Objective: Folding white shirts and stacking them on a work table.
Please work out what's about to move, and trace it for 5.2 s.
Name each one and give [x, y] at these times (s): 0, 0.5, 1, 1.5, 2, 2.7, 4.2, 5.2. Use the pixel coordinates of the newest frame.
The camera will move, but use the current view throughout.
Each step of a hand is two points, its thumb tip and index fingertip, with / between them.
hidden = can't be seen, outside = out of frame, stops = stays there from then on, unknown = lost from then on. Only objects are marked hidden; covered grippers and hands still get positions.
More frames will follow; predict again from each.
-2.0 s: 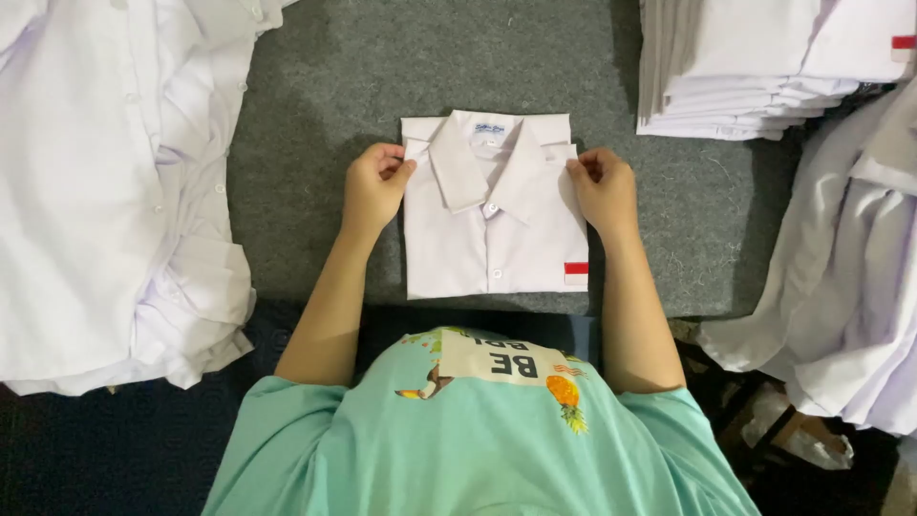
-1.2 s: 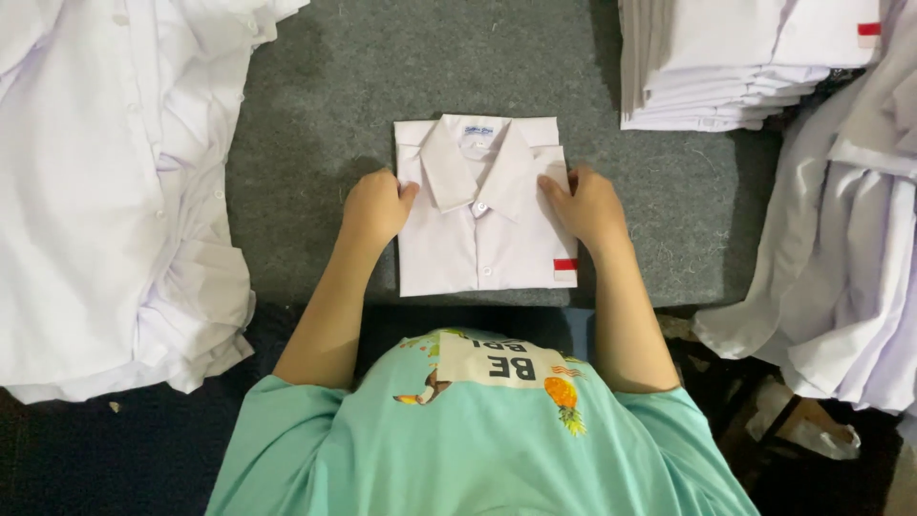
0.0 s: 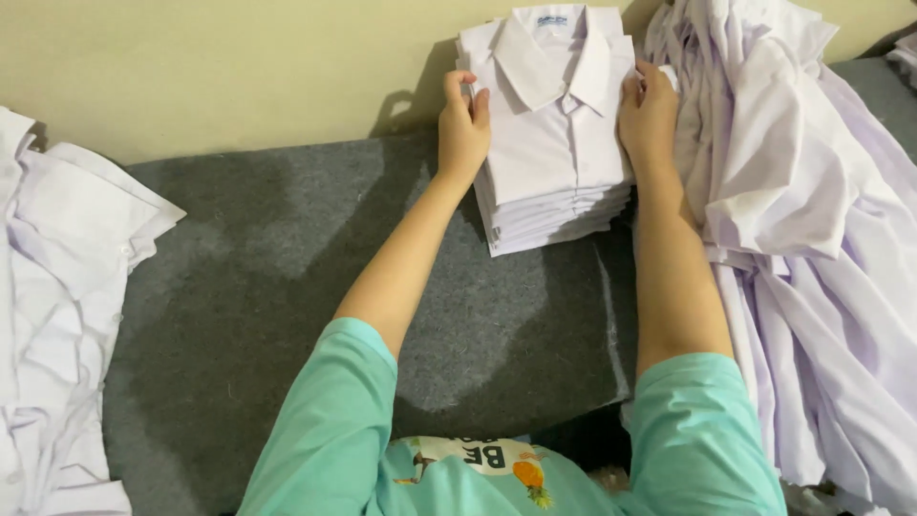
folded white collared shirt with red flag patch: [553, 106] [559, 110] [544, 144] stops
white short-sleeved shirt with pocket crest: outside outside outside outside outside outside [362, 229] [296, 330]
left hand: [484, 91]/[474, 86] [572, 101]/[565, 62] [535, 148]/[529, 109] [197, 381]/[181, 356] outside [145, 437]/[128, 439] unknown
right hand: [633, 77]/[633, 60] [580, 70]/[585, 43] [585, 84]/[604, 60] [278, 369]/[261, 347] outside [54, 346]/[69, 321] [538, 199]/[541, 176] [489, 367]/[510, 353]

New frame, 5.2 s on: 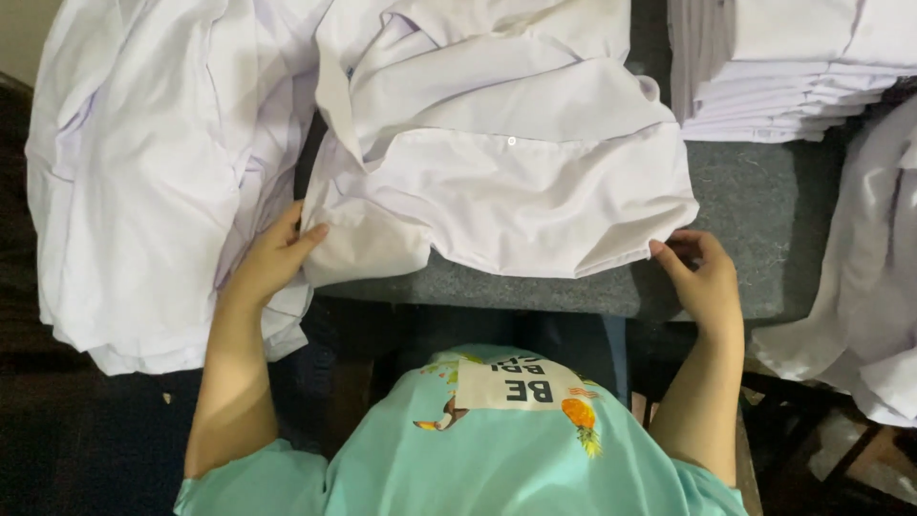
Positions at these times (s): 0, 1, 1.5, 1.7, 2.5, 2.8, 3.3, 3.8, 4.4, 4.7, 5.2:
white short-sleeved shirt with pocket crest: [494, 143] [500, 172] [506, 156] [497, 157] [495, 180] [500, 180] [512, 175] stops
left hand: [324, 225]/[318, 199] [320, 227]/[314, 162] [297, 89]/[250, 112] [314, 121]/[280, 81] [306, 265]/[291, 271] [329, 224]/[303, 200] [516, 164]/[511, 123] [492, 148]/[470, 93] [485, 200]/[487, 186] [492, 273]/[493, 234] [349, 252]/[345, 252]
right hand: [648, 243]/[669, 238] [713, 247]/[725, 241] [707, 240]/[717, 245] [714, 239]/[724, 242] [721, 241]/[734, 246] [726, 221]/[737, 223] [659, 164]/[671, 190] [671, 165]/[680, 172] [702, 178]/[707, 182] [500, 280]/[496, 239] [708, 255]/[733, 239]

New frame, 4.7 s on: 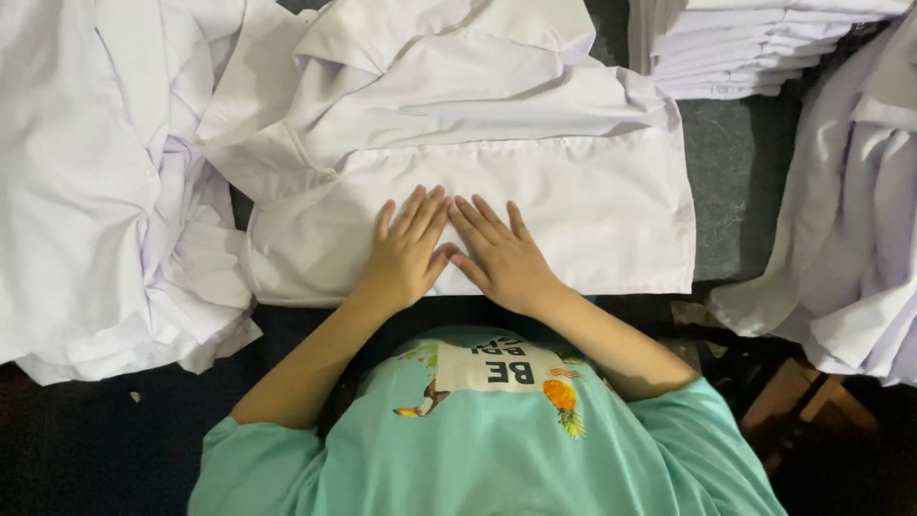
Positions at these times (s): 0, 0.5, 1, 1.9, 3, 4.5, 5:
white short-sleeved shirt with pocket crest: [458, 146] [458, 146] [463, 149] [446, 10] [452, 149] [453, 141] [453, 141]
left hand: [451, 248]/[450, 207] [295, 235]/[291, 235] [276, 274]/[277, 294] [32, 33]/outside [285, 179]/[229, 122] [304, 213]/[278, 187] [330, 186]/[317, 154]
right hand: [458, 256]/[452, 212] [670, 217]/[694, 199] [672, 248]/[689, 258] unknown

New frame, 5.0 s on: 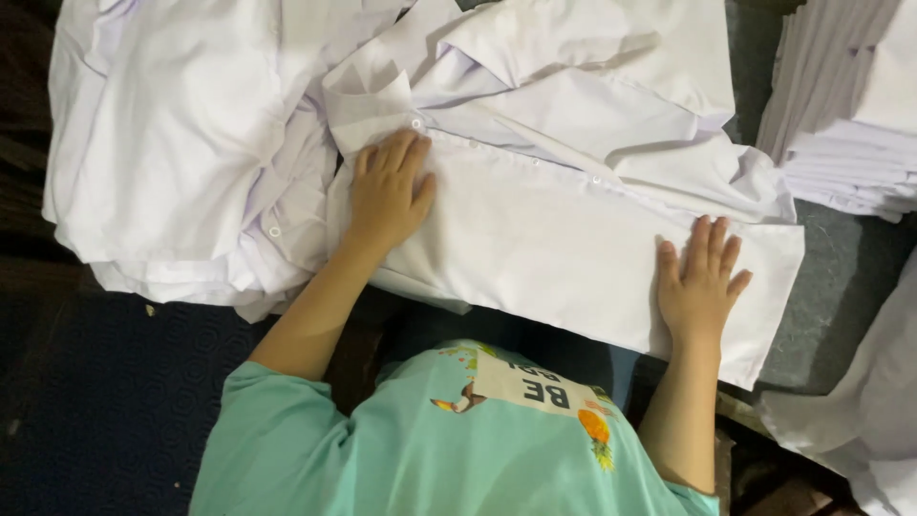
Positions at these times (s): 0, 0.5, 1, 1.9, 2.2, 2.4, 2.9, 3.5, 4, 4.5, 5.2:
white short-sleeved shirt with pocket crest: [545, 165] [545, 165] [545, 165] [545, 165] [545, 165] [545, 165] [545, 165] [562, 161] [549, 174] [541, 188] [554, 215]
left hand: [429, 176]/[427, 141] [434, 191]/[397, 120] [447, 218]/[403, 151] [447, 216]/[411, 153] [493, 239]/[468, 179] [551, 267]/[545, 210] [508, 210]/[504, 170] [386, 198]/[362, 165] [350, 191]/[325, 200] [330, 222]/[308, 223] [331, 236]/[312, 217]
right hand: [670, 244]/[709, 220] [745, 252]/[789, 237] [495, 235]/[498, 192] [670, 199]/[660, 203] [902, 319]/[899, 340] [802, 292]/[812, 273] [660, 253]/[679, 219] [758, 293]/[795, 270] [754, 323]/[781, 337] [759, 337]/[766, 357] [760, 361]/[778, 381]

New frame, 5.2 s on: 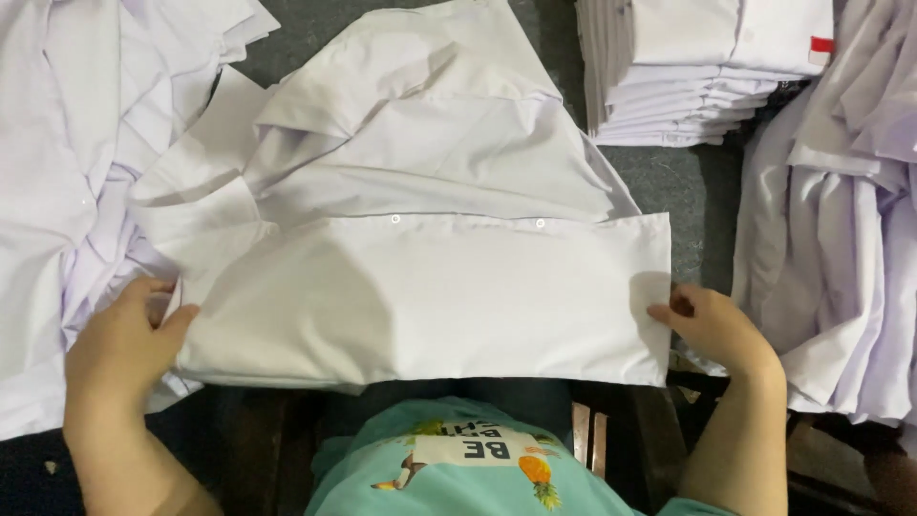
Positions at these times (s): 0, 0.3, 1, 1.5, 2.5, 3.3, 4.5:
white short-sleeved shirt with pocket crest: [423, 222] [427, 209] [437, 206] [439, 202] [449, 250] [435, 253] [439, 246]
left hand: [188, 303]/[168, 290] [223, 219]/[185, 195] [452, 20]/[400, 12] [460, 31]/outside [489, 239]/[484, 225] [486, 232]/[494, 200] [368, 171]/[349, 161]
right hand: [653, 303]/[677, 318] [654, 251]/[672, 244] [625, 192]/[630, 185] [626, 190]/[628, 182] [648, 183]/[648, 184] [654, 196]/[633, 189] [626, 201]/[634, 197]

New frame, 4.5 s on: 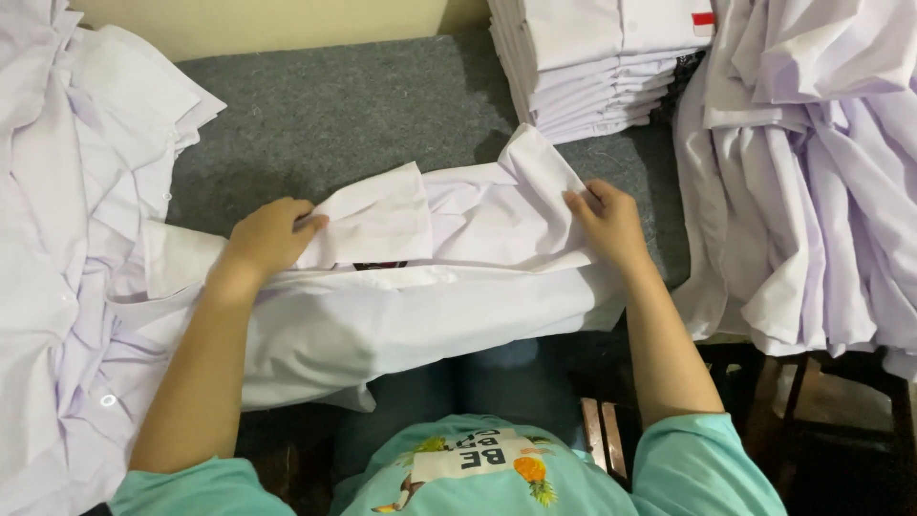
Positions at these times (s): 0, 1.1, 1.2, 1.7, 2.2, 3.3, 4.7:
white short-sleeved shirt with pocket crest: [408, 272] [414, 266] [415, 266] [401, 248] [402, 257] [395, 260] [399, 254]
left hand: [326, 217]/[309, 212] [311, 200]/[267, 180] [285, 187]/[269, 178] [180, 122]/[171, 130] [265, 209]/[248, 196] [223, 223]/[195, 208] [280, 137]/[243, 110]
right hand: [572, 195]/[579, 189] [547, 130]/[547, 143] [543, 136]/[541, 145] [576, 98]/[576, 81] [561, 161]/[565, 145] [562, 171]/[565, 158] [558, 109]/[567, 122]

